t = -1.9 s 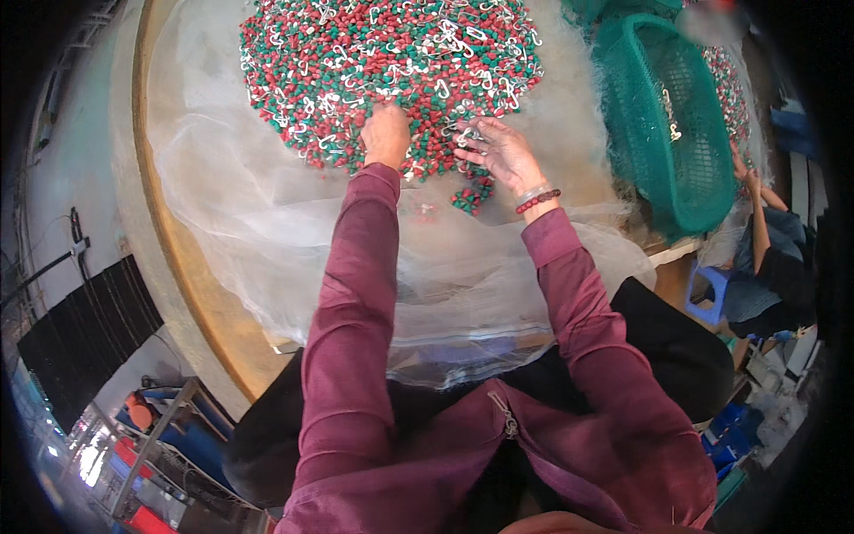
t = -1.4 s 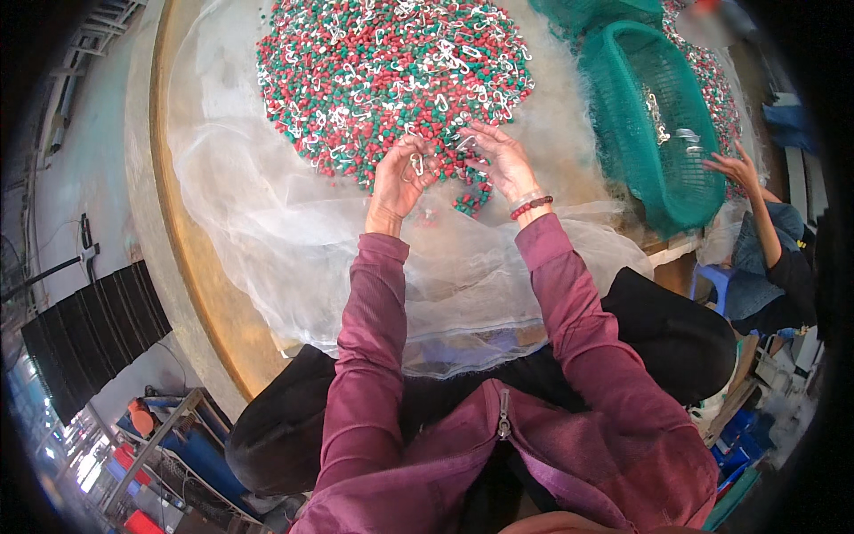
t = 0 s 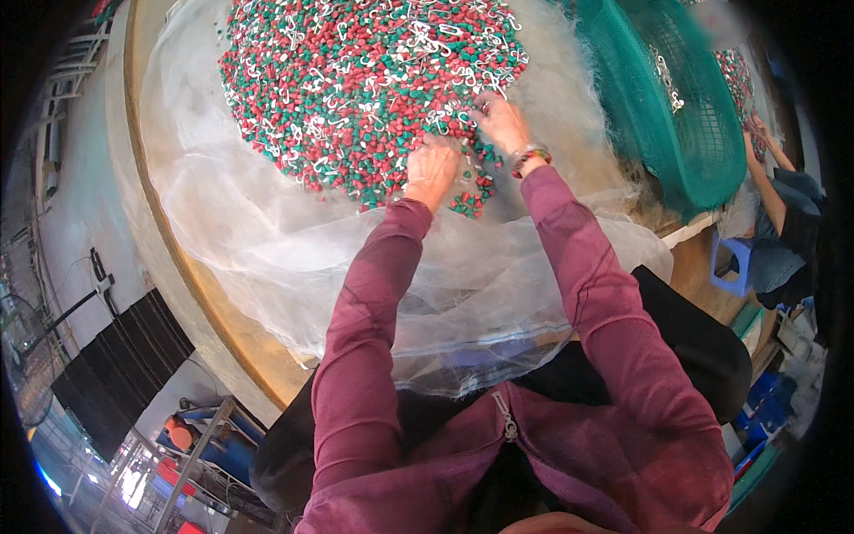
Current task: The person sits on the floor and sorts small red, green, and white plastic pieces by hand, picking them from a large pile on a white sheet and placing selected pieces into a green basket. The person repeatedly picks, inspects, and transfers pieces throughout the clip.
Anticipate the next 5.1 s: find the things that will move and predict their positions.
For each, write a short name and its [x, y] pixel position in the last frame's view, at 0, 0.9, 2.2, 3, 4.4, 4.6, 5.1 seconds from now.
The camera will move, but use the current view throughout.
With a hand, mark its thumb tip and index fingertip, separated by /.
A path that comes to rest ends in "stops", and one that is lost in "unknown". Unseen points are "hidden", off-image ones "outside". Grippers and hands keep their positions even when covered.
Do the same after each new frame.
bunch of silvery-white hooks: [480, 112] [461, 110] [468, 143] [487, 143] [581, 97] [688, 83] hidden
left hand: [446, 154]/[437, 151] [427, 142]/[413, 134] [424, 122]/[419, 126] [450, 179]/[451, 162] [539, 99]/[560, 74] [455, 104]/[453, 79] [430, 148]/[435, 131]
right hand: [473, 111]/[481, 104] [456, 116]/[459, 95] [465, 147]/[472, 143] [487, 144]/[485, 142] [614, 93]/[591, 68] [679, 121]/[651, 91] [480, 121]/[475, 91]

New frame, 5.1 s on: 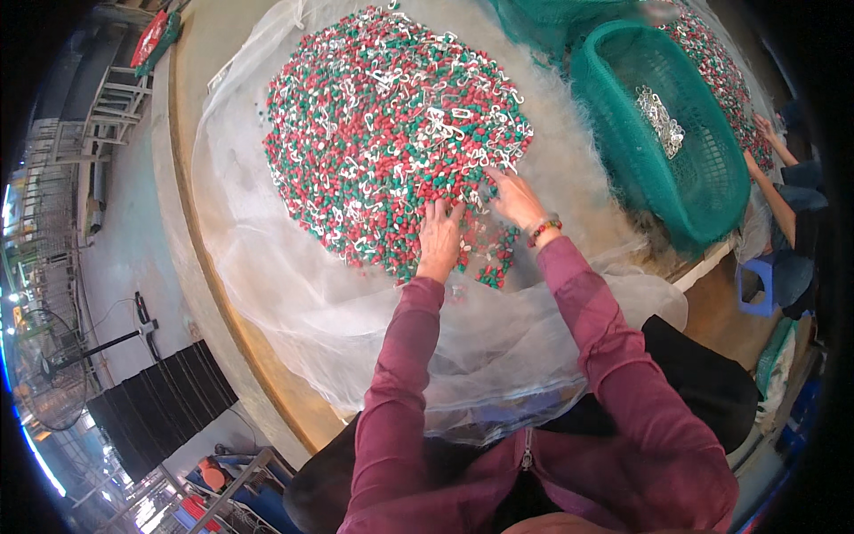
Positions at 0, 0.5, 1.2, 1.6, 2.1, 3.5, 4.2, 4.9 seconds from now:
bunch of silvery-white hooks: hidden [482, 199] [526, 167] [472, 207] [496, 210] [494, 221] [654, 150] hidden
left hand: [455, 226]/[458, 210] [403, 209]/[412, 206] [459, 218]/[448, 218] [426, 227]/[420, 239] [444, 230]/[434, 223] [398, 203]/[416, 194] [471, 198]/[476, 196] [453, 210]/[459, 200]
right hand: [496, 197]/[489, 169] [482, 208]/[479, 207] [516, 167]/[522, 152] [473, 213]/[462, 203] [491, 218]/[483, 202] [486, 217]/[479, 210] [671, 167]/[652, 139] [512, 187]/[506, 171]

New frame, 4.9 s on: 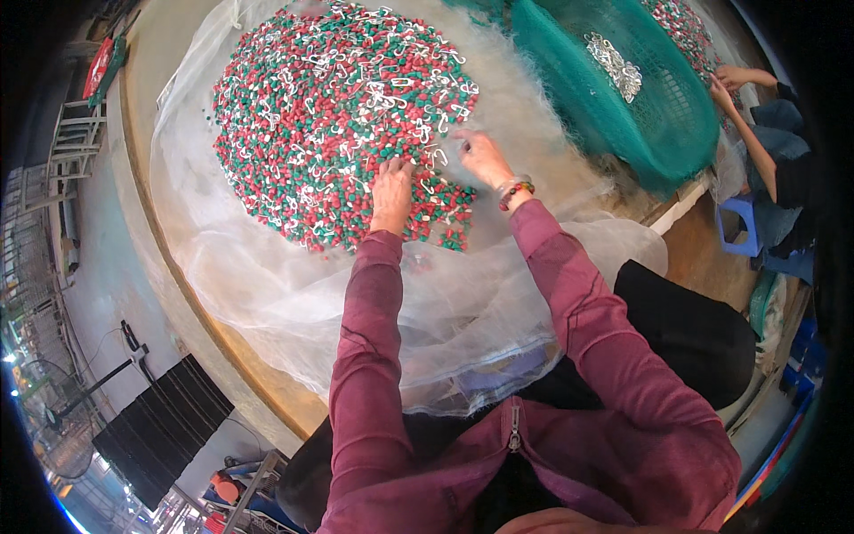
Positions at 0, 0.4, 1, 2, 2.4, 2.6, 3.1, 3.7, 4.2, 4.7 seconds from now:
bunch of silvery-white hooks: hidden [433, 160] [464, 181] [442, 165] [449, 172] [453, 177] [460, 181] [440, 198] [453, 197] [490, 195]
left hand: [407, 180]/[412, 169] [415, 195]/[414, 181] [426, 185]/[420, 182] [444, 215]/[431, 200] [367, 213]/[347, 207] [333, 215]/[317, 223] [405, 187]/[402, 176] [367, 182]/[377, 195] [440, 202]/[426, 203] [392, 220]/[389, 214]
right hand: [464, 148]/[455, 134] [440, 167]/[437, 159] [468, 167]/[457, 166] [449, 168]/[446, 155] [454, 181]/[449, 165] [456, 172]/[444, 157] [461, 168]/[449, 173] [440, 202]/[441, 189] [450, 203]/[462, 193] [485, 173]/[490, 196]

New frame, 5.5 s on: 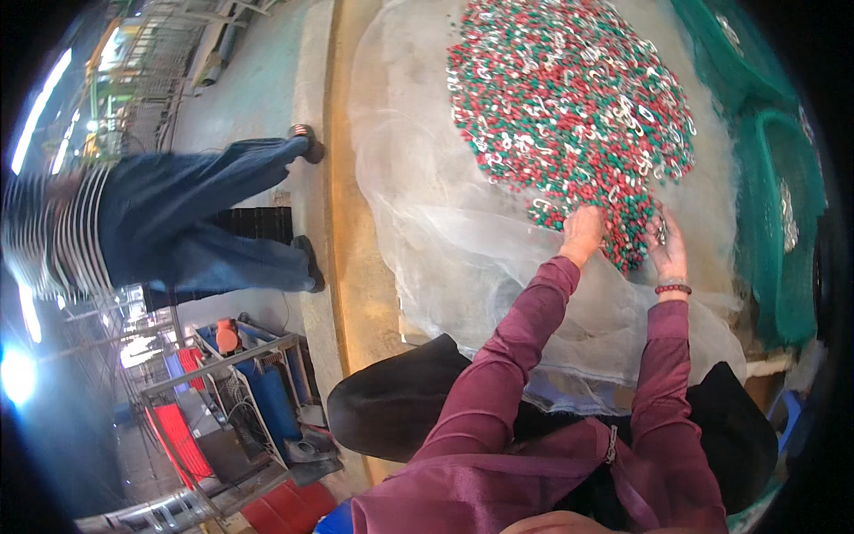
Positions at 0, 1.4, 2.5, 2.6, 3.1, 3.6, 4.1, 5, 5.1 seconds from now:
left hand: [604, 229]/[598, 224] [546, 186]/[537, 185] [586, 222]/[582, 216] [588, 225]/[584, 217] [588, 233]/[583, 228] [571, 189]/[566, 192] [569, 206]/[567, 198] [551, 174]/[550, 188] [549, 175]/[547, 185]
right hand: [662, 208]/[655, 202] [705, 132]/[703, 118] [619, 200]/[614, 184] [621, 205]/[616, 182] [610, 219]/[606, 198] [624, 206]/[625, 179] [630, 212]/[628, 208] [594, 193]/[594, 186] [602, 196]/[606, 198]

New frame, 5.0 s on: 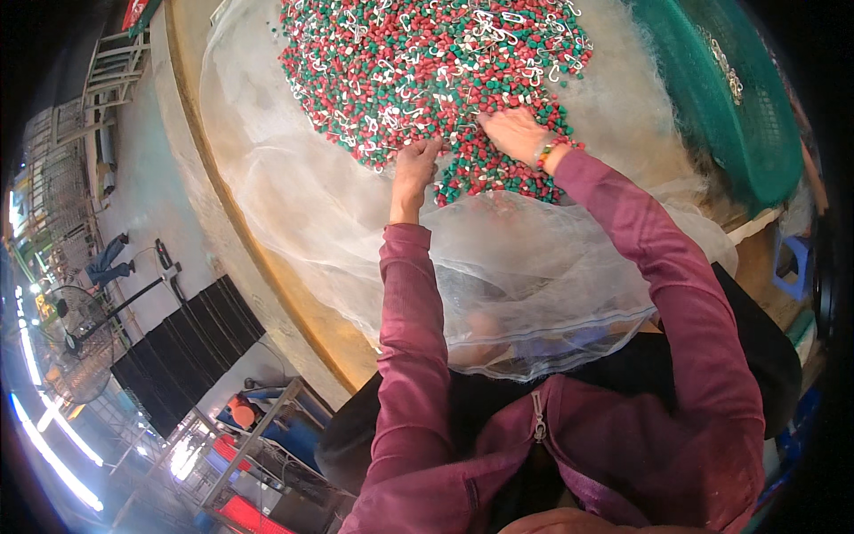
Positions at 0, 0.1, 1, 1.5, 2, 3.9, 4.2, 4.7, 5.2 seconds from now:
bunch of silvery-white hooks: hidden hidden [501, 144] [539, 131] [538, 130] hidden hidden hidden hidden
left hand: [433, 135]/[440, 149] [432, 135]/[437, 145] [482, 134]/[476, 133] [452, 148]/[438, 139] [436, 144]/[439, 134] [539, 338]/[540, 325] [579, 289]/[581, 285] [396, 221]/[382, 207] [452, 177]/[454, 162]
right hand: [491, 129]/[488, 121] [500, 129]/[507, 128] [507, 151]/[513, 150] [540, 137]/[534, 129] [540, 135]/[535, 134] unknown

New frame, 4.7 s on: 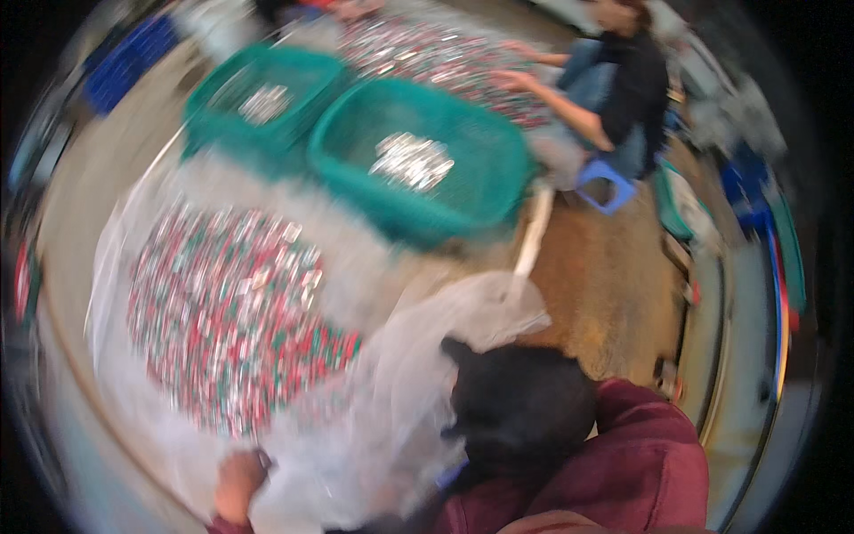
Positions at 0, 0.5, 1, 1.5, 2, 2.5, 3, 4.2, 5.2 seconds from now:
bunch of silvery-white hooks: hidden hidden hidden hidden hidden [328, 328] [340, 330] [321, 333] [331, 347]
left hand: [270, 467]/[260, 462] [289, 419]/[286, 408] [369, 381]/[325, 370] [343, 388]/[340, 393] [292, 372]/[258, 353] [291, 361]/[286, 354] [284, 359]/[275, 342] [279, 370]/[280, 369] [309, 356]/[305, 357]
right hand: [540, 324]/[543, 324] [485, 176]/[486, 174] [560, 281]/[554, 275] [409, 216]/[379, 217] [312, 322]/[289, 296] [320, 328]/[312, 321] [336, 315]/[326, 317] [333, 321]/[318, 319] [325, 330]/[315, 331]

